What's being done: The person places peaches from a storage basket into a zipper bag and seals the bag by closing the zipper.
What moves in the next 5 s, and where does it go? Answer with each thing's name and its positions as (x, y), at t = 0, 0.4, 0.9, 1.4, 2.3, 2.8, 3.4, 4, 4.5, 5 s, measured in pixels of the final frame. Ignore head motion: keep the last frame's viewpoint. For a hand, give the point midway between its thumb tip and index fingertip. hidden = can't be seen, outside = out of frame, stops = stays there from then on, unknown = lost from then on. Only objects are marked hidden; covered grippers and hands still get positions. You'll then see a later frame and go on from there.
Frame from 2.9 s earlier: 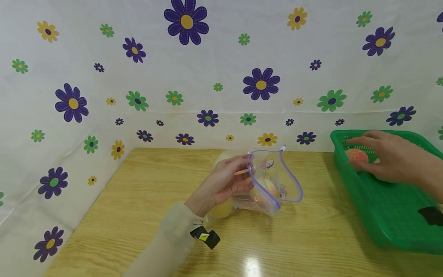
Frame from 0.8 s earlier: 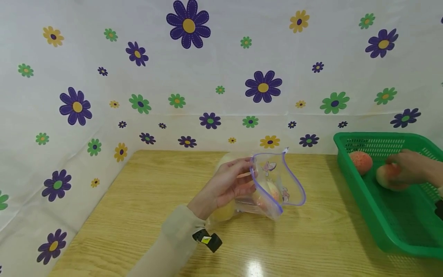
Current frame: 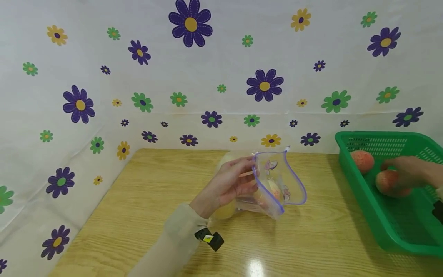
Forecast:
pink and yellow peach: hidden hidden hidden hidden (384, 170) (376, 165) (365, 163) (344, 165) (321, 176) (300, 177)

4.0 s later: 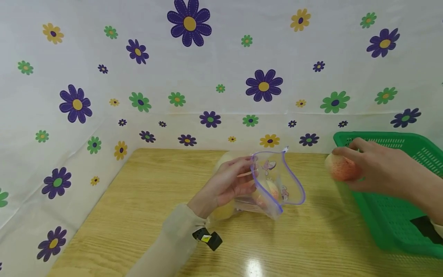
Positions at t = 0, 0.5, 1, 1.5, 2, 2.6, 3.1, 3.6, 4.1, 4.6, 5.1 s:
clear zipper bag with purple zip: (258, 188) (258, 189) (256, 190) (256, 189) (254, 189) (250, 186) (246, 183) (245, 180) (249, 182) (251, 184) (253, 185)
pink and yellow peach: (343, 165) (320, 176) (299, 177) (283, 171) (276, 167) (270, 166) (264, 162) (255, 163) (258, 164) stops
left hand: (246, 159) (247, 161) (249, 164) (250, 162) (249, 159) (242, 154) (238, 147) (236, 142) (239, 148) (243, 154) (244, 157)
right hand: (324, 171) (302, 180) (284, 180) (271, 173) (265, 169) (261, 168) (268, 169) (269, 168) (295, 151) (319, 148) (333, 149)

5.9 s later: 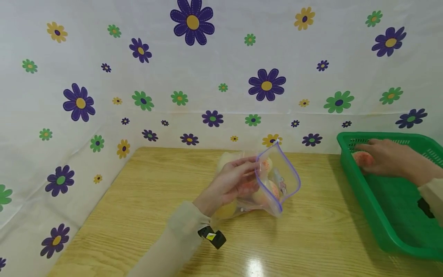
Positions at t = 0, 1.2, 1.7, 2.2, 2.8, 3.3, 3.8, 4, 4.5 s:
pink and yellow peach: (363, 161) (369, 166) (373, 171) (375, 173) (376, 168) (379, 159) (373, 150) (368, 151) (349, 154)
right hand: (343, 157) (347, 163) (354, 167) (357, 171) (360, 168) (364, 161) (356, 154) (353, 153) (333, 159)

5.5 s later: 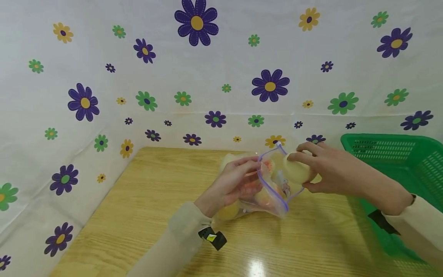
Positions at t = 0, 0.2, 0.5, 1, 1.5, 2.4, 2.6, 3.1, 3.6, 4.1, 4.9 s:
clear zipper bag with purple zip: (256, 187) (256, 186) (255, 186) (250, 188) (244, 187) (250, 186) (252, 187) (259, 183) (265, 179) (259, 167) (256, 179)
pink and yellow peach: (300, 167) (293, 169) (282, 173) (273, 175) (264, 177) (260, 174) (260, 174) (261, 175) (268, 169) hidden hidden
left hand: (252, 160) (252, 159) (251, 159) (248, 157) (244, 155) (238, 155) (240, 158) (254, 198) (242, 182) (210, 137) (199, 149)
right hand: (284, 174) (278, 175) (272, 176) (264, 178) (257, 177) (269, 156) (267, 156) (277, 151) (294, 144) (291, 129) (296, 144)

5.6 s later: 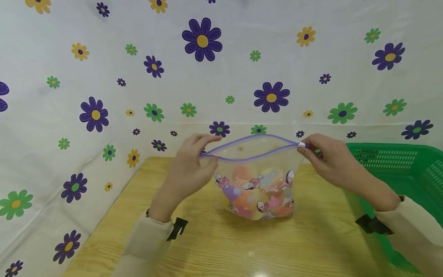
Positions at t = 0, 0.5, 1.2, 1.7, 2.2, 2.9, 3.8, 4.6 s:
clear zipper bag with purple zip: (258, 181) (260, 185) (260, 195) (262, 192) (263, 192) (261, 190) (259, 184) (259, 185)
left hand: (218, 149) (264, 147) (275, 157) (276, 153) (273, 154) (262, 153) (267, 153) (262, 152)
right hand: (288, 151) (286, 154) (278, 162) (280, 159) (282, 159) (281, 155) (278, 157) (279, 159)

